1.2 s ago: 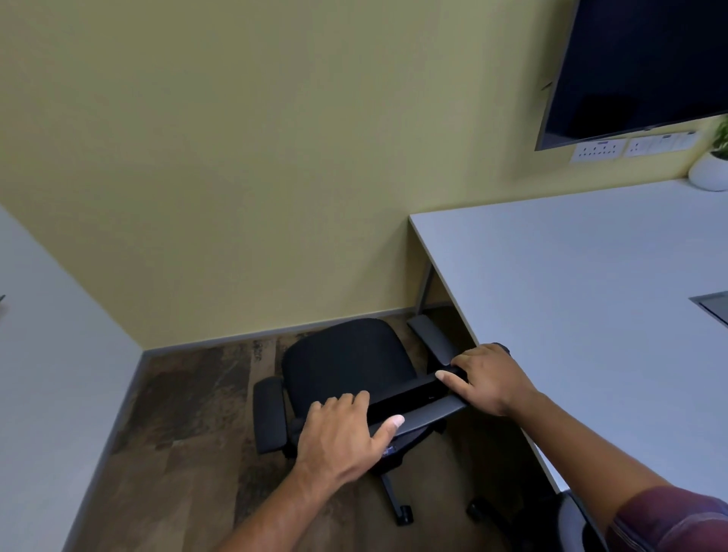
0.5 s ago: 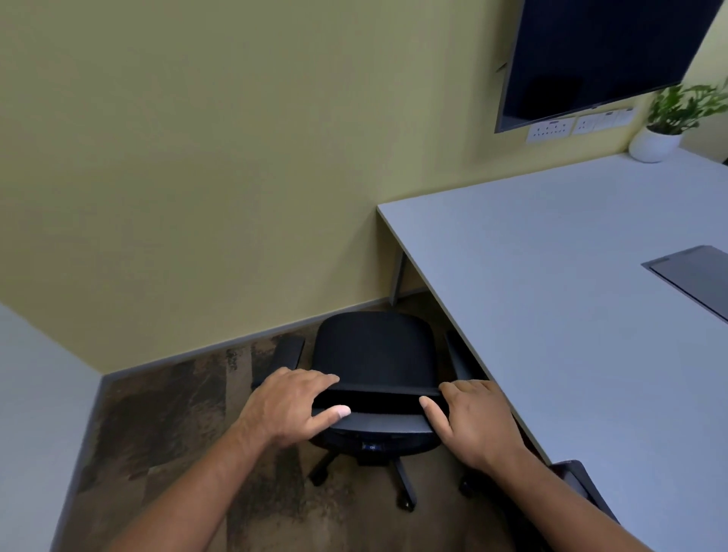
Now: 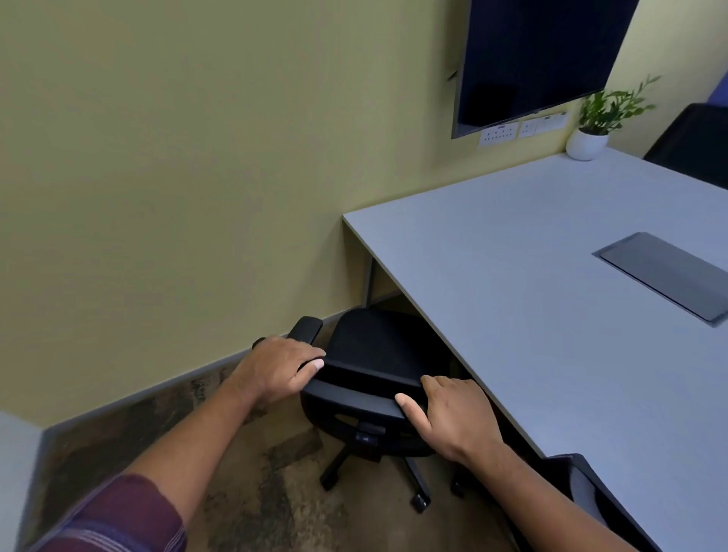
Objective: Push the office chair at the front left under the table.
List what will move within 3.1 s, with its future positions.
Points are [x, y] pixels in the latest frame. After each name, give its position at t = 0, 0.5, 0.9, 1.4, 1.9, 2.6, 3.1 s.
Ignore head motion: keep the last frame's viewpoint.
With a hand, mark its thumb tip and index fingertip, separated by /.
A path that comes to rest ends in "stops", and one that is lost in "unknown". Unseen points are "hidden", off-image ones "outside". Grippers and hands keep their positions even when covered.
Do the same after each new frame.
black office chair: [370, 387] [378, 345] [376, 310] [367, 277] [363, 256] [371, 246] [373, 248]
left hand: [320, 356]/[320, 355] [331, 302]/[336, 306] [338, 268]/[343, 275] [345, 245]/[347, 250] [355, 225]/[359, 233] [366, 216]/[369, 223] [384, 216]/[391, 210]
right hand: [402, 391]/[435, 409] [396, 344]/[428, 363] [391, 312]/[418, 330] [367, 281]/[397, 292] [367, 256]/[390, 278] [375, 244]/[393, 267] [389, 238]/[425, 246]

